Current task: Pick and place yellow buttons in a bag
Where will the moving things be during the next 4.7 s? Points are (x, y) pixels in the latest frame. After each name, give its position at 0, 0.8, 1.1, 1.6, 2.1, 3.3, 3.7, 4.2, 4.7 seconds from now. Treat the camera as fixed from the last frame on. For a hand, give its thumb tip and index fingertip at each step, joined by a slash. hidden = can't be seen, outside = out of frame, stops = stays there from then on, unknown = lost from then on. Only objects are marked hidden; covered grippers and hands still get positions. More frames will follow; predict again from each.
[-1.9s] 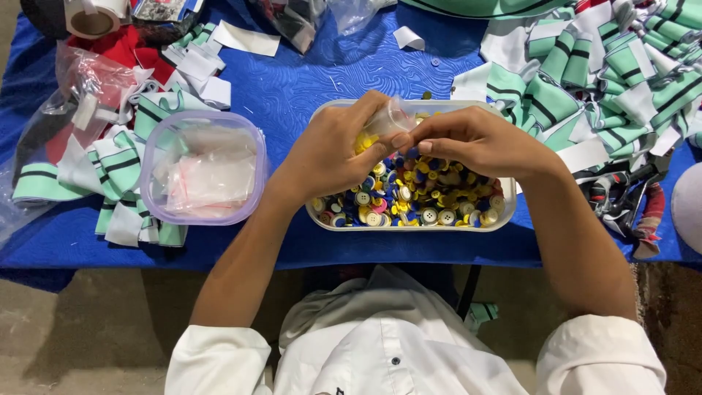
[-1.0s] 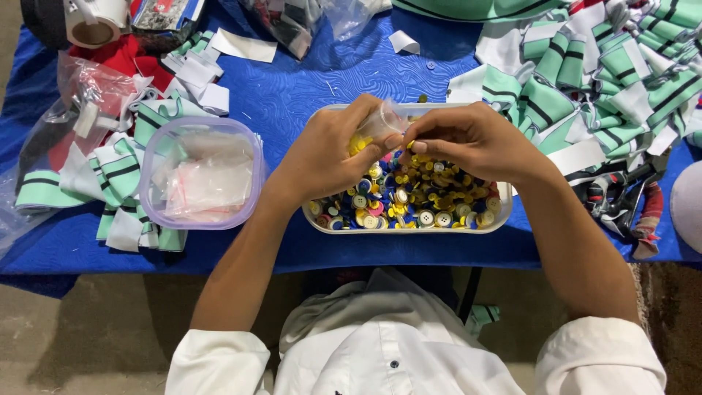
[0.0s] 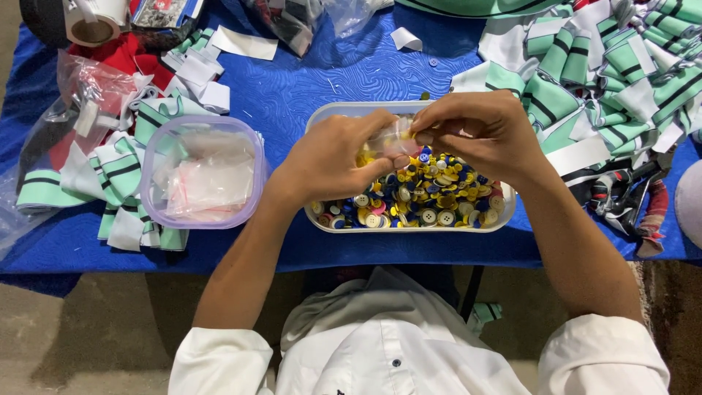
small clear zip bag of yellow buttons: (386, 140) (382, 123) (388, 122) (383, 115) (381, 122) (372, 127) (373, 127) (375, 128) (378, 136)
left hand: (403, 165)/(398, 132) (390, 151)/(393, 105) (403, 151)/(397, 100) (389, 140)/(401, 98) (395, 146)/(400, 95) (402, 142)/(386, 113) (401, 139)/(390, 122) (401, 141)/(391, 122) (405, 153)/(396, 133)
right hand: (420, 138)/(416, 125) outside/(402, 348) (473, 293)/(461, 294) (422, 182)/(405, 160) (422, 142)/(407, 154) (443, 132)/(409, 127) (435, 118)/(409, 124) (426, 141)/(407, 130) (432, 131)/(421, 128)

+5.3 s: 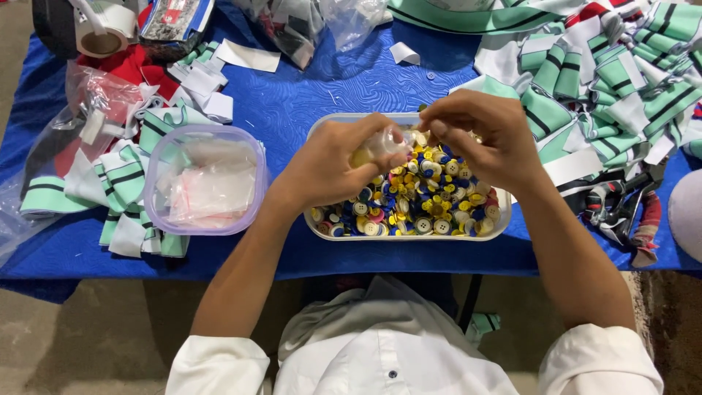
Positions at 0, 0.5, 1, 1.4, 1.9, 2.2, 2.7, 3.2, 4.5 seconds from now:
small clear zip bag of yellow buttons: (380, 147) (376, 138) (377, 140) (376, 141) (376, 143) (382, 155) (375, 122) (382, 122) (380, 126)
left hand: (403, 160)/(406, 140) (393, 149)/(404, 128) (398, 151)/(404, 129) (398, 152)/(400, 134) (403, 153)/(403, 138) (401, 173)/(402, 150) (392, 148)/(398, 95) (388, 151)/(394, 98) (383, 143)/(395, 90)
right hand: (433, 123)/(421, 115) (410, 180)/(389, 163) (433, 147)/(407, 140) (421, 169)/(398, 164) (424, 158)/(417, 155) (419, 158)/(411, 150) (426, 137)/(410, 121) (407, 186)/(394, 172) (423, 159)/(405, 141)

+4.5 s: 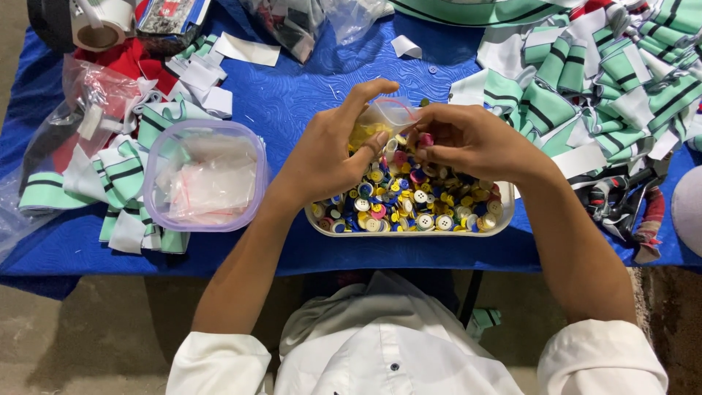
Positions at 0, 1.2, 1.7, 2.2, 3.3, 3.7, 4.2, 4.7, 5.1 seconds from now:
small clear zip bag of yellow buttons: (381, 122) (386, 145) (384, 145) (382, 143) (382, 126) (390, 137) (391, 134) (378, 123) (387, 122)
left hand: (383, 140)/(396, 85) (403, 163)/(401, 139) (402, 164)/(400, 137) (403, 163)/(397, 141) (397, 152)/(399, 102) (400, 159)/(409, 112) (401, 148)/(404, 124) (401, 149)/(397, 98) (388, 152)/(391, 97)
right hand: (424, 156)/(406, 137) (488, 136)/(509, 126) (384, 330)/(374, 314) outside/(291, 386) (421, 164)/(416, 154) (436, 129)/(432, 116) (439, 122)/(426, 117) (406, 148)/(400, 137) (407, 176)/(392, 151)

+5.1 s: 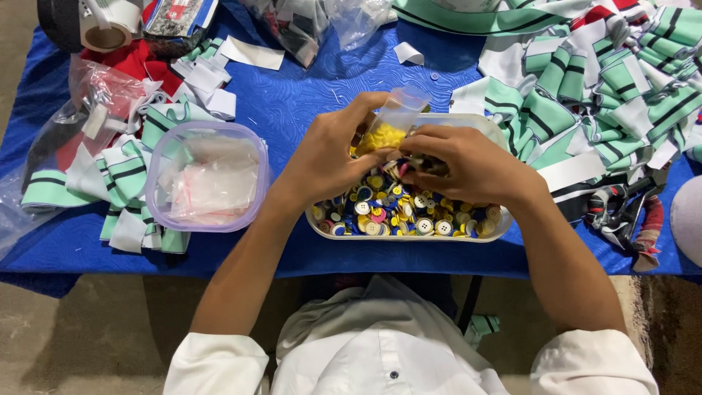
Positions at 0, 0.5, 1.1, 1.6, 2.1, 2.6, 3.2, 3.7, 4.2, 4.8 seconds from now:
small clear zip bag of yellow buttons: (391, 124) (384, 118) (383, 124) (383, 134) (382, 136) (387, 146) (387, 157) (386, 148) stops
left hand: (391, 154)/(396, 99) (394, 146)/(400, 93) (393, 146)/(396, 102) (403, 155)/(393, 129) (401, 157)/(394, 128) (404, 165)/(399, 140) (401, 176)/(403, 152) (403, 166)/(403, 146) (402, 169)/(399, 148) (402, 163)/(396, 143)
right hand: (409, 178)/(395, 153) (416, 151)/(402, 139) (426, 149)/(409, 137) (422, 153)/(405, 141) (422, 151)/(408, 139) (424, 139)/(417, 127) (427, 142)/(418, 140) (411, 163)/(414, 158) (409, 186)/(418, 175) (425, 148)/(408, 136)

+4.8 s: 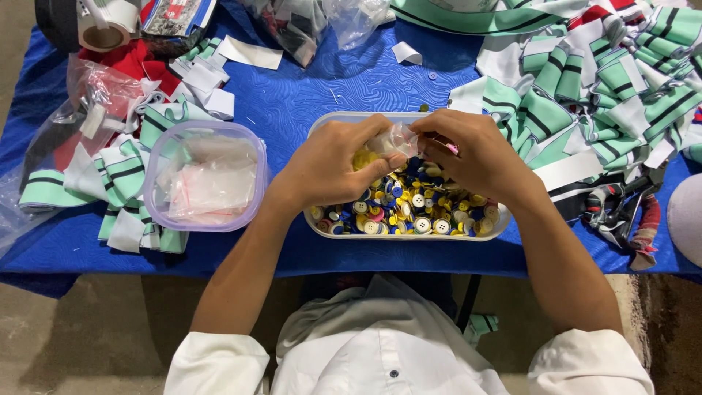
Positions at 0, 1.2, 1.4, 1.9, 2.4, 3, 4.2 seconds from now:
right hand: (424, 147)/(407, 135) (425, 145)/(412, 130) (429, 136)/(417, 121) (432, 130)/(417, 114) (430, 129)/(418, 116) (411, 188)/(398, 179) (414, 183)/(403, 178)

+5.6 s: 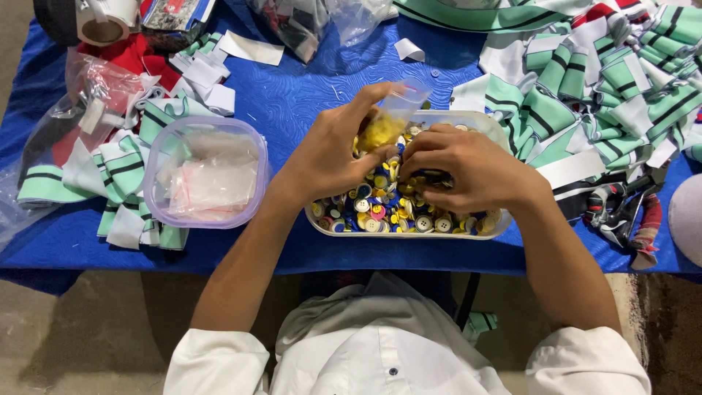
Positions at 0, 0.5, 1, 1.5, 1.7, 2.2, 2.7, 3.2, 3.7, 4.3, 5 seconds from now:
small clear zip bag of yellow buttons: (389, 120) (393, 121) (394, 144) (397, 133) (399, 134) (389, 115) (388, 121) (383, 118) (380, 114) (383, 134) (383, 142)
left hand: (390, 151)/(399, 86) (390, 152)/(403, 96) (399, 171)/(420, 117) (396, 157)/(414, 105) (398, 162)/(413, 119) (399, 148)/(398, 99) (395, 146)/(402, 100) (390, 141)/(400, 95) (394, 137)/(396, 84) (404, 149)/(404, 118) (410, 159)/(407, 134)
right hand: (424, 189)/(405, 177) (422, 149)/(412, 145) (431, 125)/(426, 123) (430, 139)/(423, 137) (438, 134)/(430, 130) (402, 191)/(397, 179) (413, 194)/(402, 185) (430, 206)/(407, 191) (422, 155)/(406, 147) (430, 149)/(419, 137) (433, 148)/(425, 145)

